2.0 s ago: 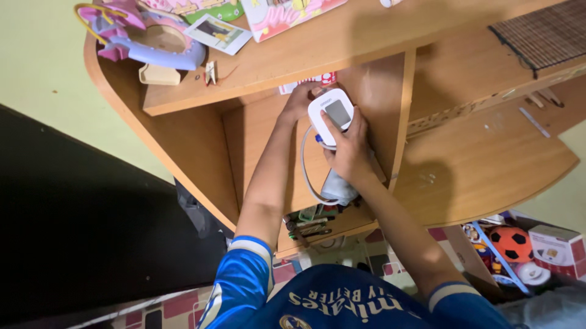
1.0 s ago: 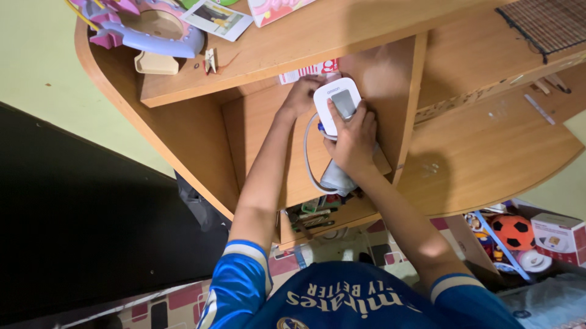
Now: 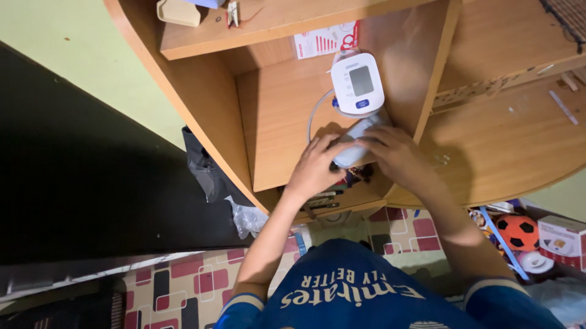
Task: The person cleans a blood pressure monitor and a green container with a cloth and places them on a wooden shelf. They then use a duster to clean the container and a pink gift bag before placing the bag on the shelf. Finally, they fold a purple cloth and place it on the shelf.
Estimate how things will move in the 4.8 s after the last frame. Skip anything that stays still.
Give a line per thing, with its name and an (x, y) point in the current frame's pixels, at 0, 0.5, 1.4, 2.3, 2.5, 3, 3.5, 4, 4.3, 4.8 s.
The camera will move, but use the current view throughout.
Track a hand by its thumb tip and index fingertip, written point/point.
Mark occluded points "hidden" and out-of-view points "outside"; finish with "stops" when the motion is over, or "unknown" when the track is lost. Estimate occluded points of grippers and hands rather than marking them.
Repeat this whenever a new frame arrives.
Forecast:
light grey arm cuff with tube: (357, 143) (338, 128) (360, 61) (371, 90) (373, 93) (376, 104) (376, 104) hidden hidden hidden
left hand: (344, 170)/(352, 142) (317, 142)/(323, 128) (364, 118)/(365, 107) (350, 111)/(341, 84) (348, 109)/(339, 88) (426, 179)/(427, 168) (541, 228)/(548, 222) (484, 320)/(488, 319) outside outside
right hand: (378, 155)/(360, 140) (359, 148)/(346, 122) (365, 84)/(369, 57) (354, 111)/(365, 87) (354, 118)/(362, 95) (422, 169)/(428, 155) (559, 238)/(567, 232) outside outside outside

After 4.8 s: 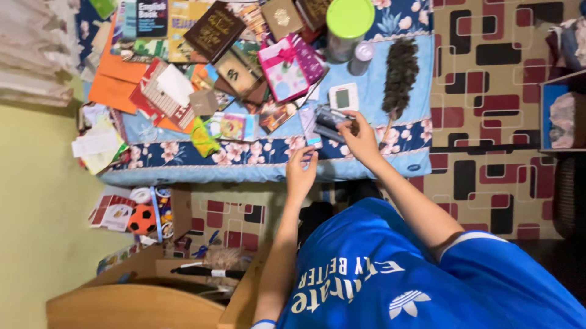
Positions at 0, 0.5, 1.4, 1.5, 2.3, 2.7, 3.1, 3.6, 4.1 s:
clear container with green lid: (348, 23) (348, 23) (347, 19) (348, 15) (340, 55) (319, 94) (287, 127) (285, 134) (276, 132)
light blue cloth: (363, 134) (363, 134) (363, 134) (363, 134) (363, 134) (359, 138) (374, 121) (329, 110) (296, 128)
left hand: (315, 154)/(312, 148) (348, 116)/(344, 111) (330, 72)/(326, 69) (330, 70)/(323, 66) (315, 79)/(316, 79) (298, 120)/(298, 117) (270, 148)/(271, 142) (273, 148)/(275, 145) (267, 144)/(270, 137)
right hand: (340, 129)/(342, 116) (374, 82)/(374, 82) (358, 37)/(362, 38) (361, 34)/(364, 36) (368, 77)/(368, 73) (356, 138)/(370, 132) (382, 126)/(386, 128) (334, 124)/(347, 108) (290, 157)/(282, 144)

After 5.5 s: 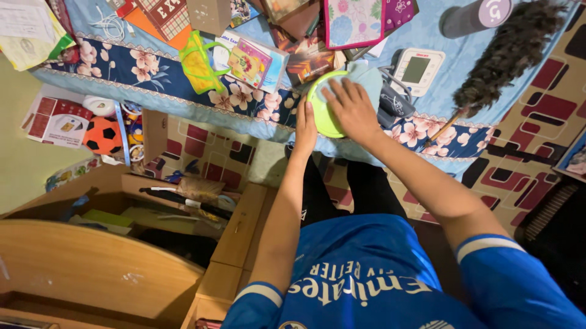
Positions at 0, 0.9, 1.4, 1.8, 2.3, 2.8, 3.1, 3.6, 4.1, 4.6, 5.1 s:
clear container with green lid: (328, 105) (337, 108) (334, 105) (331, 111) (328, 122) (357, 115) (373, 104) (375, 88) (404, 80) (399, 83) (427, 62)
light blue cloth: (364, 87) (371, 112) (369, 109) (361, 116) (433, 131) stops
dark feather duster: (506, 59) (506, 59) (506, 59) (506, 59) (506, 59) (495, 63) (536, 55) (453, 98) (463, 104) (508, 103) (580, 78)
left hand: (308, 104)/(309, 94) (313, 110)/(312, 99) (314, 114)/(313, 102) (310, 114)/(306, 102) (311, 130)/(305, 121) (337, 125)/(331, 111) (353, 114)/(342, 101) (371, 93)/(361, 76) (394, 83)/(385, 59) (393, 85)/(385, 64) (388, 72)/(400, 64)
right hand: (336, 109)/(325, 89) (351, 121)/(350, 100) (333, 123)/(326, 100) (352, 148)/(332, 133) (441, 127)/(446, 111) (452, 108)/(451, 123) (500, 109)/(497, 113) (456, 192)/(466, 169) (457, 205)/(473, 171) (499, 221)/(517, 180) (520, 200)/(540, 180)

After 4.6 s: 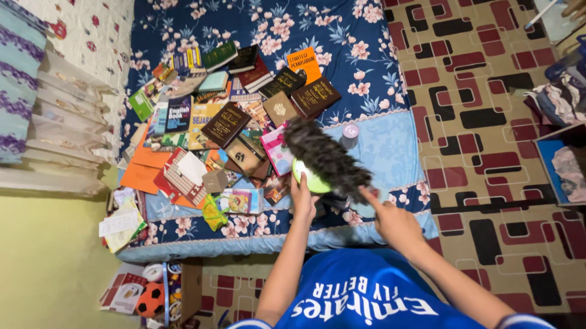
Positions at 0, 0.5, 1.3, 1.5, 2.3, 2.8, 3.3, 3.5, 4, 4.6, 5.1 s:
clear container with green lid: (309, 175) (312, 160) (297, 168) (304, 164) (303, 155) (320, 156) (318, 156) (308, 171) (314, 171) (311, 204) (298, 230)
dark feather duster: (328, 157) (358, 138) (332, 150) (357, 146) (352, 157) (314, 176) (319, 178) (338, 154) (355, 139) (351, 168) (306, 205)
left hand: (304, 177)/(299, 170) (291, 170)/(303, 167) (280, 174)/(290, 167) (281, 173)/(292, 166) (288, 169)/(285, 161) (298, 180)/(291, 171) (299, 179)/(293, 170) (300, 177)/(291, 168) (298, 180)/(292, 171) (298, 212)/(293, 198) (291, 226)/(290, 215)
right hand: (380, 217)/(362, 188) (391, 203)/(389, 187) (381, 207)/(373, 189) (385, 197)/(382, 182) (381, 200)/(379, 187) (377, 221)/(362, 201) (382, 224)/(366, 203) (386, 213)/(374, 191) (397, 209)/(388, 188) (390, 212)/(386, 201) (352, 230)/(345, 222)

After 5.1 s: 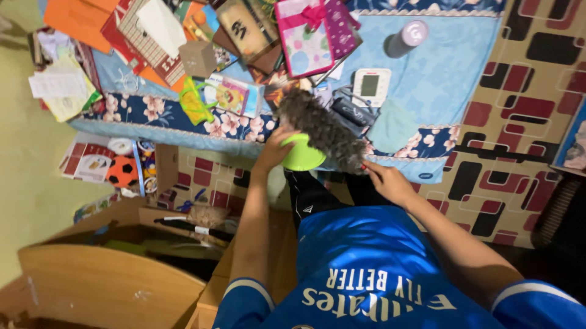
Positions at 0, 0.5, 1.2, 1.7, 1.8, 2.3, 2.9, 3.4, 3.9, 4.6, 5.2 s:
clear container with green lid: (300, 151) (283, 148) (278, 138) (308, 121) (318, 120) (360, 112) (324, 127) (287, 137) (305, 111) (303, 123) (313, 109)
dark feather duster: (322, 131) (309, 132) (314, 111) (360, 96) (368, 97) (429, 96) (424, 105) (346, 126) (307, 133) (325, 107) (313, 138)
left hand: (293, 144)/(295, 131) (285, 135)/(253, 144) (273, 149)/(239, 148) (321, 148)/(277, 112) (333, 148)/(292, 107) (353, 127)/(307, 96) (312, 131)/(271, 123) (290, 123)/(254, 138) (283, 134)/(272, 123) (299, 135)/(290, 133) (298, 135)/(288, 130)
right hand: (369, 173)/(363, 161) (354, 175)/(349, 162) (372, 160)/(359, 142) (402, 162)/(394, 140) (406, 166)/(400, 143) (433, 177)/(438, 162) (430, 179)/(432, 164) (386, 185)/(382, 170) (361, 182)/(346, 163) (364, 167)/(356, 146) (367, 187)/(354, 167)

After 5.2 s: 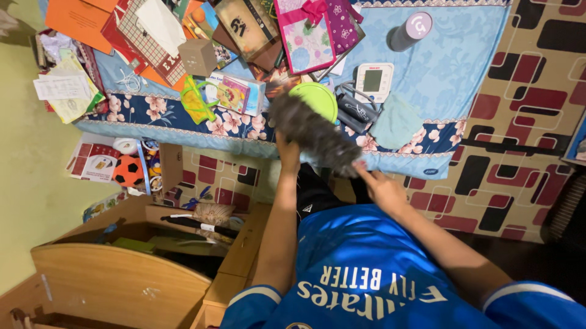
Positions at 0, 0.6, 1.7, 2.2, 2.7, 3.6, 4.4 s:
clear container with green lid: (314, 104) (301, 115) (317, 131) (329, 132) (325, 144) (301, 144) (226, 265)
dark feather duster: (314, 134) (335, 114) (440, 54) (442, 59) stops
left hand: (299, 131)/(290, 126) (297, 130)/(290, 130) (304, 150)/(297, 146) (309, 147)/(304, 143) (303, 156)/(295, 150) (287, 169)/(256, 141) (234, 299)/(196, 289)
right hand: (370, 182)/(356, 163) (376, 178)/(365, 156) (419, 124)/(429, 103) (363, 149)/(378, 110) (327, 173)/(341, 119) (319, 179)/(309, 116) (274, 274)/(215, 240)

